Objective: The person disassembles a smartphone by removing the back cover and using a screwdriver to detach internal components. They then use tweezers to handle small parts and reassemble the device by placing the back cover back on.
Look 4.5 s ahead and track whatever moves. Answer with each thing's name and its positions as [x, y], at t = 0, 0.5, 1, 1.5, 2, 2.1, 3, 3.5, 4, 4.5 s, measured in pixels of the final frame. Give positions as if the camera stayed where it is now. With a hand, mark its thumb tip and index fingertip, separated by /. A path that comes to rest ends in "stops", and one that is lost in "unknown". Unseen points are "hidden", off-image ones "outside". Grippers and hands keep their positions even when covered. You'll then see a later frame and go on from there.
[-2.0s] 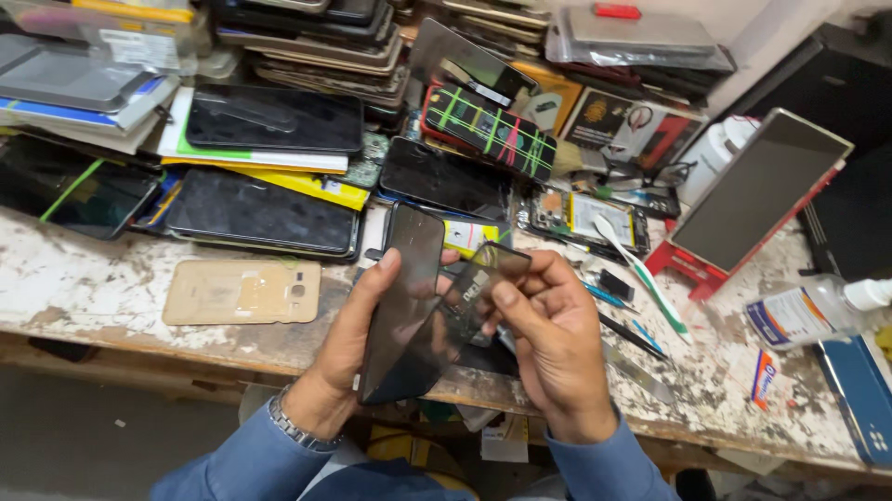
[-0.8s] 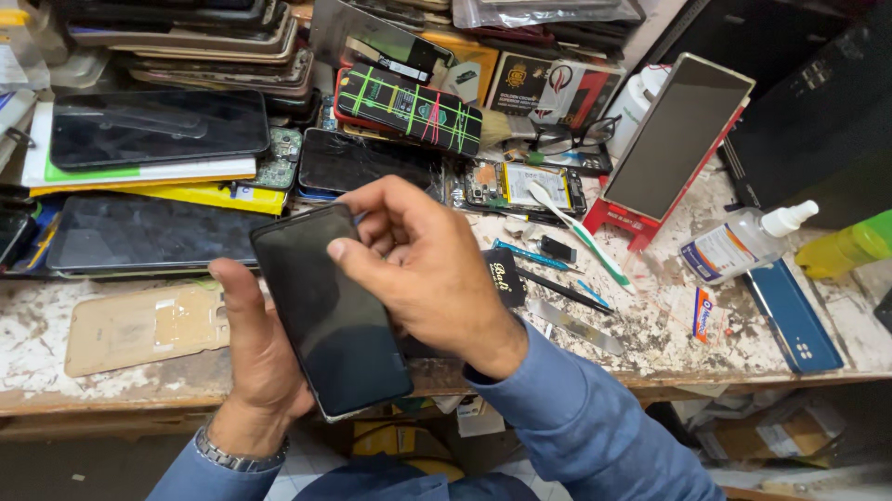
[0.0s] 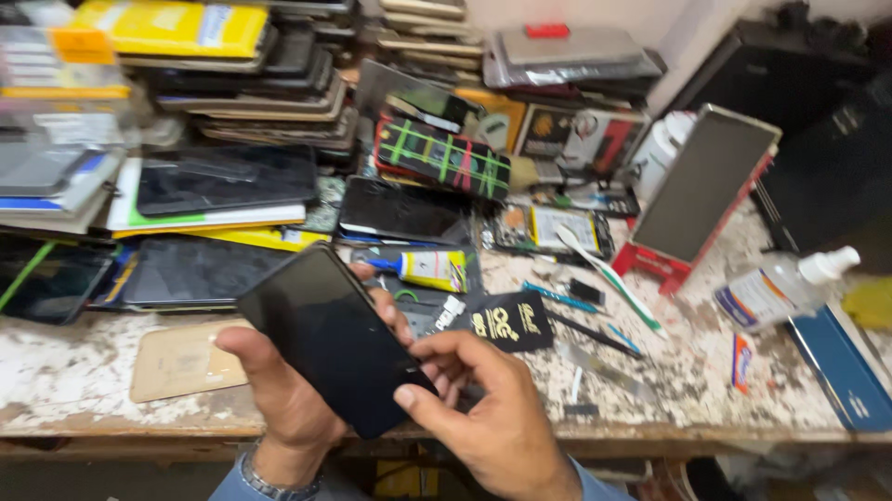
smartphone body with exposed battery: [332, 342] [340, 340] [353, 320] [355, 297] [373, 321] [384, 326] [378, 311] [386, 325] [392, 330] [393, 318]
black phone screen panel: [336, 341] [339, 344] [353, 350] [372, 363] [434, 335] [438, 333] [440, 310] [437, 320] [445, 320] [461, 342]
left hand: [210, 339]/[365, 275] [190, 343]/[376, 279] [220, 328]/[389, 279] [248, 311]/[386, 249] [364, 292]/[396, 248] [384, 289]/[399, 252] [376, 253]/[386, 242] [393, 256]/[416, 258] [405, 260]/[428, 266] [400, 261]/[412, 254]
right hand: [407, 397]/[416, 359] [414, 403]/[425, 384] [387, 385]/[401, 350] [389, 394]/[401, 369] [417, 333]/[407, 291] [425, 327]/[415, 285] [425, 382]/[414, 344] [424, 391]/[416, 345] [427, 392]/[421, 349] [432, 404]/[429, 363]

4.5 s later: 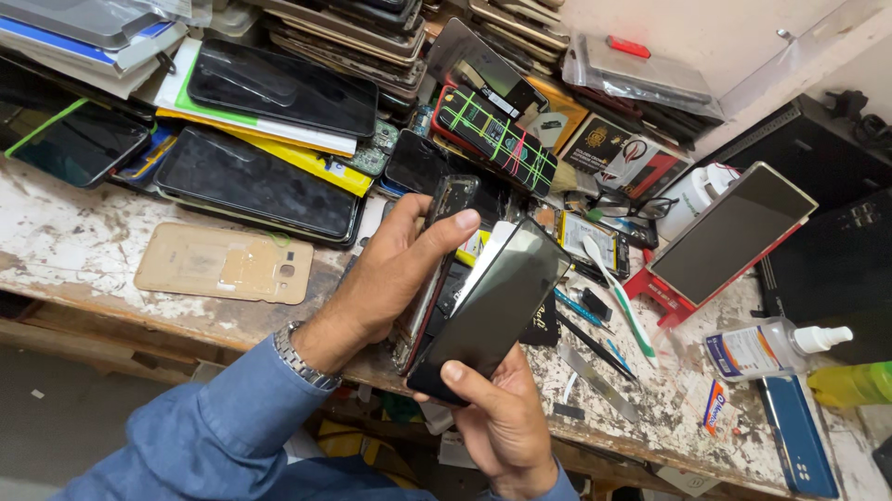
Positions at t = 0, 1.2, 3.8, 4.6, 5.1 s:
smartphone body with exposed battery: [433, 271] [386, 269] [363, 259] [406, 297] [427, 278]
black phone screen panel: [489, 312] [508, 289] [484, 239] [285, 142] outside
left hand: [463, 217]/[462, 215] [404, 182]/[430, 207] [343, 212]/[442, 214] [47, 279]/[247, 212] outside
right hand: [450, 364]/[450, 325] [481, 346]/[483, 310] [537, 309]/[559, 269] [447, 341]/[428, 295] unknown

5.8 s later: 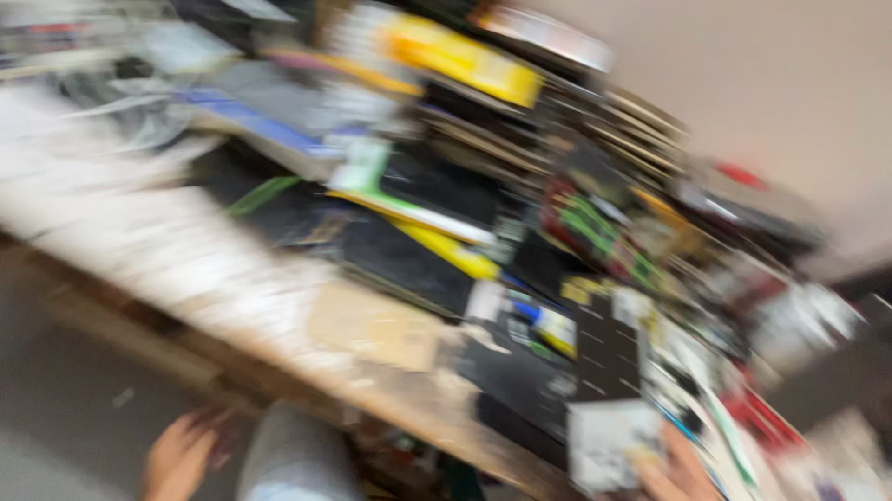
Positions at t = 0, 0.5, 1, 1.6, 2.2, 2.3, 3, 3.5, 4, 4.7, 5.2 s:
smartphone body with exposed battery: [610, 390] [640, 396] [660, 442] [632, 420] [622, 407] [623, 415] [611, 415] [594, 398] [579, 395] [577, 388] [594, 401]
left hand: [238, 417]/[245, 400] [493, 431]/[513, 392] [623, 387]/[702, 421] [622, 400]/[624, 385] [636, 452]/[608, 390] [632, 459]/[605, 397] [620, 452]/[597, 392] [608, 432]/[580, 373] [591, 418]/[561, 360] [591, 420]/[559, 360] [612, 438]/[585, 374]
right hand: [634, 447]/[624, 391] [674, 495]/[645, 439] outside/[654, 489] outside outside/[677, 498] outside [690, 499]/outside outside/[683, 486] outside/[639, 493] [608, 496]/[620, 488] [638, 499]/[636, 462]

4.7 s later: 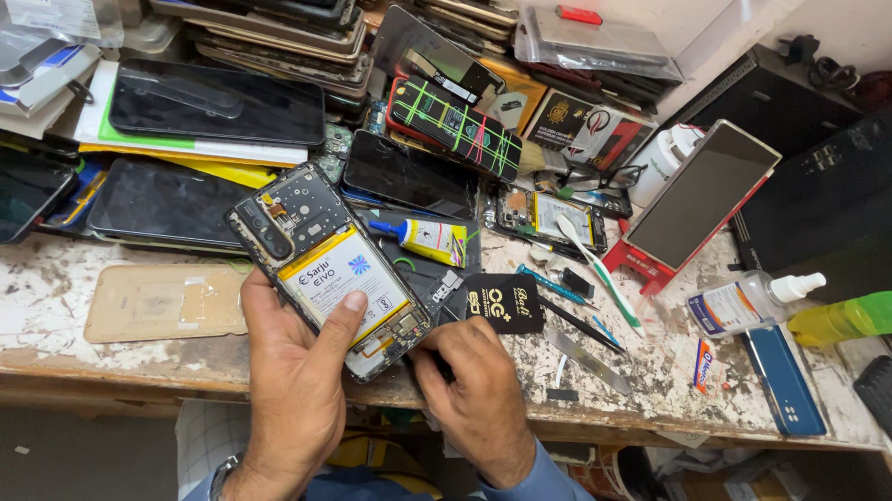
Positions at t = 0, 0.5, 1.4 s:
smartphone body with exposed battery: [329, 271] [358, 274] [409, 259]
left hand: [354, 299]/[299, 250] [380, 306]/[332, 251] [409, 260]/[392, 219]
right hand: [418, 357]/[424, 344] [442, 345]/[436, 309] [427, 322]/[432, 295]

